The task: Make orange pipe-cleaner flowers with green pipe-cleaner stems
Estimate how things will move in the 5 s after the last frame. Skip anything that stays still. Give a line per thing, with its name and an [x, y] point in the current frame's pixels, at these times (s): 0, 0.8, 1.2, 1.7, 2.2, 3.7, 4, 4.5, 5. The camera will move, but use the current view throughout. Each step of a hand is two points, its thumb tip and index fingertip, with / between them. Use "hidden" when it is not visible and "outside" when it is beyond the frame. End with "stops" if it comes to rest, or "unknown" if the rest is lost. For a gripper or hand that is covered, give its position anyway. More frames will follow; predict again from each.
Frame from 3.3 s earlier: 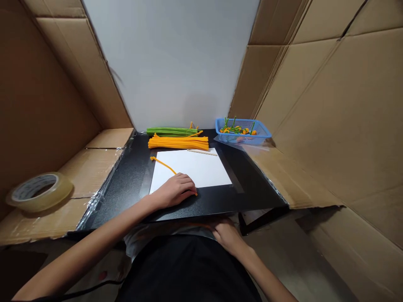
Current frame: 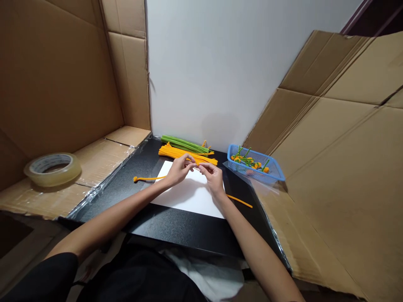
orange pipe cleaner with coiled tip: [162, 178] [161, 173] [161, 171] [166, 164] [168, 169] [165, 166] [168, 158] stops
left hand: [198, 164]/[193, 163] [197, 169]/[195, 169] [194, 169]/[193, 166] [193, 166]/[194, 167] [198, 166]/[195, 169] stops
right hand: [199, 166]/[198, 165] [196, 168]/[197, 169] [196, 168]/[197, 168] [195, 170]/[198, 166] [196, 169]/[197, 167] [194, 170]/[195, 170] [194, 172]/[195, 175] [195, 169]/[198, 168] [197, 171]/[195, 175]

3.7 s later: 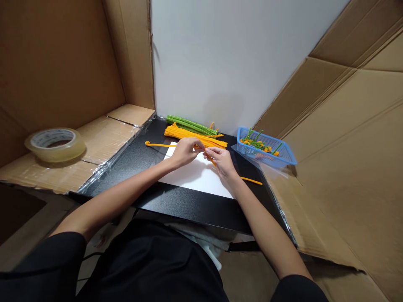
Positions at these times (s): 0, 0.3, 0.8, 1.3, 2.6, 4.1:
orange pipe cleaner with coiled tip: [173, 146] [176, 137] [174, 141] [176, 139] [171, 147] [173, 147]
right hand: [205, 150]/[205, 151] [203, 153]/[205, 155] [206, 149]/[208, 149] [207, 152]/[205, 156] [205, 157]/[203, 161] [205, 153]/[205, 159]

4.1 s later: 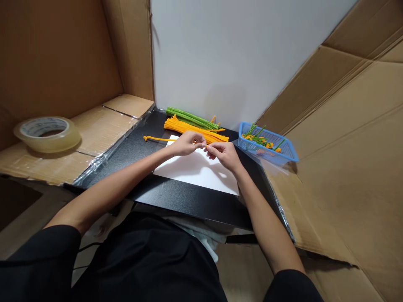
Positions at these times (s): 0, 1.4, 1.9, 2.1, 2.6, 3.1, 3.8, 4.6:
orange pipe cleaner with coiled tip: [173, 140] [170, 139] [172, 124] [173, 117] [170, 141] [169, 143] [169, 139] [187, 144]
plain orange pipe cleaner: hidden [249, 163] [233, 181] [232, 181] [247, 166] [246, 165] [244, 164] [256, 162]
left hand: [209, 145]/[203, 148] [201, 147]/[202, 148] [211, 146]/[209, 150] [209, 145]/[205, 148] [204, 146]/[202, 148] [202, 147]/[203, 149] [194, 146]/[199, 149] [200, 147]/[201, 147]
right hand: [205, 147]/[205, 153] [205, 149]/[203, 152] [210, 153]/[213, 152] [207, 150]/[209, 152] [207, 148]/[207, 150] [208, 149]/[205, 149] [209, 150]/[208, 152] [216, 151]/[216, 153]

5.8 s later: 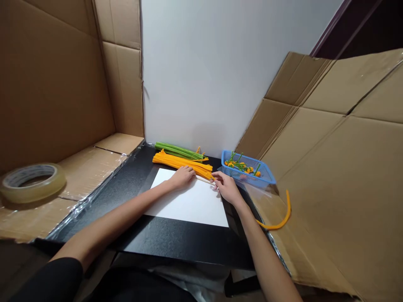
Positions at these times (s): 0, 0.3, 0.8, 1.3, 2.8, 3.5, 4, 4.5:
orange pipe cleaner with coiled tip: [234, 200] [233, 195] [217, 195] [213, 191] [217, 196] [216, 197] [213, 197] [214, 193]
plain orange pipe cleaner: [283, 222] [280, 218] [262, 211] [267, 214] [277, 221] [283, 233] [281, 235] [280, 235]
thin wooden stick: [203, 180] [197, 167] [185, 160] [162, 170] [179, 173] [185, 171] [188, 173] [195, 171]
left hand: [193, 178]/[195, 179] [190, 166]/[188, 165] [178, 162]/[179, 160] [179, 169]/[176, 170] [180, 181]/[184, 170] [180, 174]/[179, 170] [182, 175]/[182, 172] [180, 177]/[177, 180]
right hand: [215, 180]/[210, 176] [211, 173]/[208, 171] [188, 165]/[185, 162] [188, 169]/[183, 167] [184, 174]/[184, 173] [188, 170]/[187, 168] [185, 173]/[182, 173] [184, 174]/[180, 173]

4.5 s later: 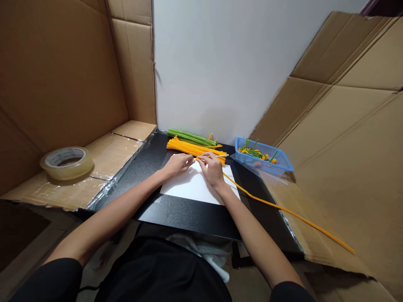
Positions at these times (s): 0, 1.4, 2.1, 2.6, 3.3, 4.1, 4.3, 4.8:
orange pipe cleaner with coiled tip: [229, 178] [228, 183] [231, 186] [243, 191] [235, 177] [217, 194] [224, 191] [203, 161]
plain orange pipe cleaner: [300, 217] [297, 218] [295, 219] [296, 221] [294, 224] [286, 228] [303, 249] [285, 237]
thin wooden stick: [209, 157] [206, 148] [208, 151] [215, 163] [203, 161] [214, 157] [218, 173] [210, 157]
left hand: [194, 162]/[191, 165] [198, 157]/[197, 166] [194, 156]/[190, 163] [198, 158]/[187, 165] [196, 159]/[193, 167] [197, 154]/[187, 161] [201, 161]/[189, 166] [199, 161]/[193, 168]
right hand: [199, 159]/[195, 158] [198, 159]/[196, 158] [196, 160]/[194, 159] [197, 163]/[199, 163] [200, 162]/[198, 163] [197, 163]/[197, 165] [201, 167]/[202, 169] [202, 161]/[202, 162]

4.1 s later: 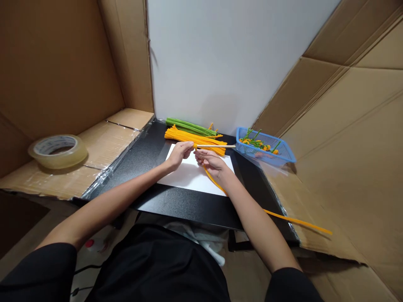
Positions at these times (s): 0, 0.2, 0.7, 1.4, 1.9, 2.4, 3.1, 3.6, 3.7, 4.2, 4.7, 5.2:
orange pipe cleaner with coiled tip: [215, 184] [223, 181] [201, 151] [210, 174] [198, 161] [196, 147] [201, 157] [200, 165] [200, 164] [197, 149] [197, 147] [198, 163]
plain orange pipe cleaner: [285, 218] [301, 239] [283, 227] [286, 241] [295, 260] [275, 226] [294, 252] [263, 180] [260, 180] [257, 190] [263, 201] [271, 203]
thin wooden stick: [213, 146] [217, 163] [209, 146] [210, 143] [207, 168] [203, 144] [217, 166] [210, 173] [208, 169] [204, 149] [211, 146] [212, 172]
left hand: [195, 143]/[185, 151] [199, 151]/[187, 155] [198, 150]/[192, 158] [194, 141]/[186, 151] [199, 159]/[189, 165] [193, 146]/[190, 154] [199, 154]/[186, 157] [199, 164]/[189, 167] [198, 161]/[190, 167] [193, 146]/[189, 156] [196, 146]/[186, 152] [197, 161]/[183, 164]
right hand: [195, 153]/[195, 155] [200, 157]/[201, 159] [201, 151]/[201, 152] [194, 150]/[194, 150] [200, 161]/[203, 162] [194, 148]/[197, 150] [203, 160]/[204, 163] [200, 166]/[203, 167] [202, 162]/[204, 165] [194, 152]/[199, 156] [197, 154]/[198, 152] [202, 165]/[204, 166]

